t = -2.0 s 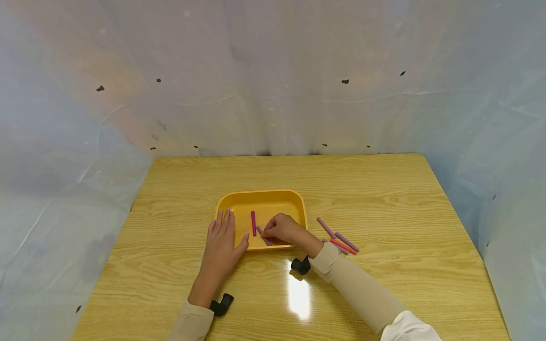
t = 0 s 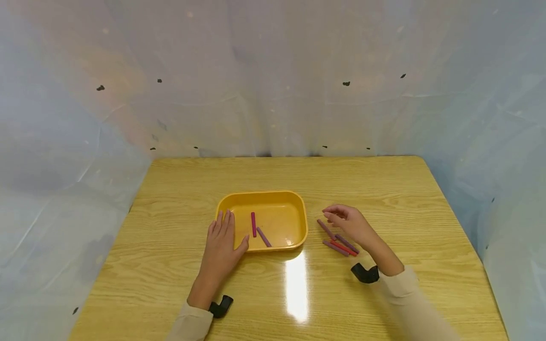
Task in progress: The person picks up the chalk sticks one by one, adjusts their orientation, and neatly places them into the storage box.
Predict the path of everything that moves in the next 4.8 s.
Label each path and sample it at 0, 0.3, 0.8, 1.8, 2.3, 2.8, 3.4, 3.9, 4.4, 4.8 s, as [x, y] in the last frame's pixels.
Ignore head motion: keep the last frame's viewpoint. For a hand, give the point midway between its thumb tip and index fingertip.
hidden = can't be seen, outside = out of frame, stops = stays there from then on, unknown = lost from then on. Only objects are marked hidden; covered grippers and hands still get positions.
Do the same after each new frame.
purple chalk stick: [346, 243] [346, 243] [346, 243] [344, 241] [344, 241] [344, 238] [346, 228] [345, 219] [330, 215] [309, 214]
right hand: [322, 214] [340, 223] [342, 240] [340, 244] [340, 243] [341, 239] [342, 228] [343, 217] [328, 214] [305, 213]

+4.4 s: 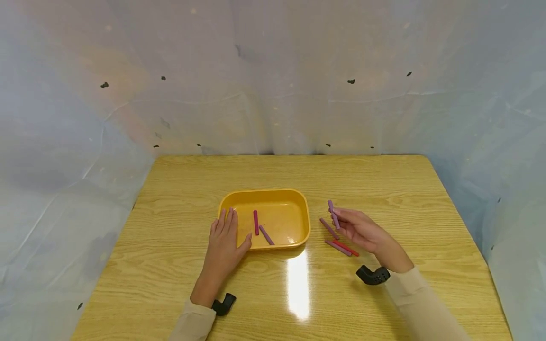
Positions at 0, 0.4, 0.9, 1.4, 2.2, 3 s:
purple chalk stick: [334, 214] [312, 213] [292, 212] [281, 211] [270, 214] [265, 217]
right hand: [331, 213] [308, 212] [287, 210] [276, 208] [264, 212] [258, 216]

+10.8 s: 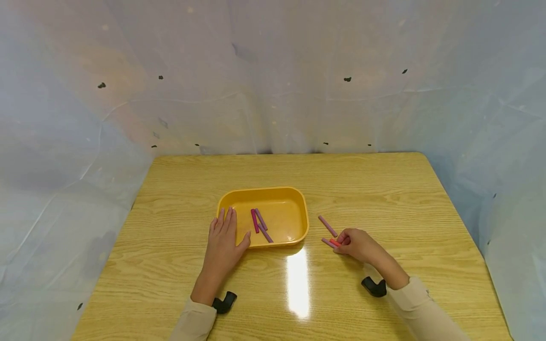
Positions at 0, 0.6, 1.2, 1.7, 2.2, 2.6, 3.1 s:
red chalk stick: [341, 244] [343, 243] [343, 235] [341, 228] [336, 224] [328, 220] [316, 214]
right hand: [334, 250] [337, 245] [336, 234] [335, 226] [329, 221] [322, 218] [310, 211]

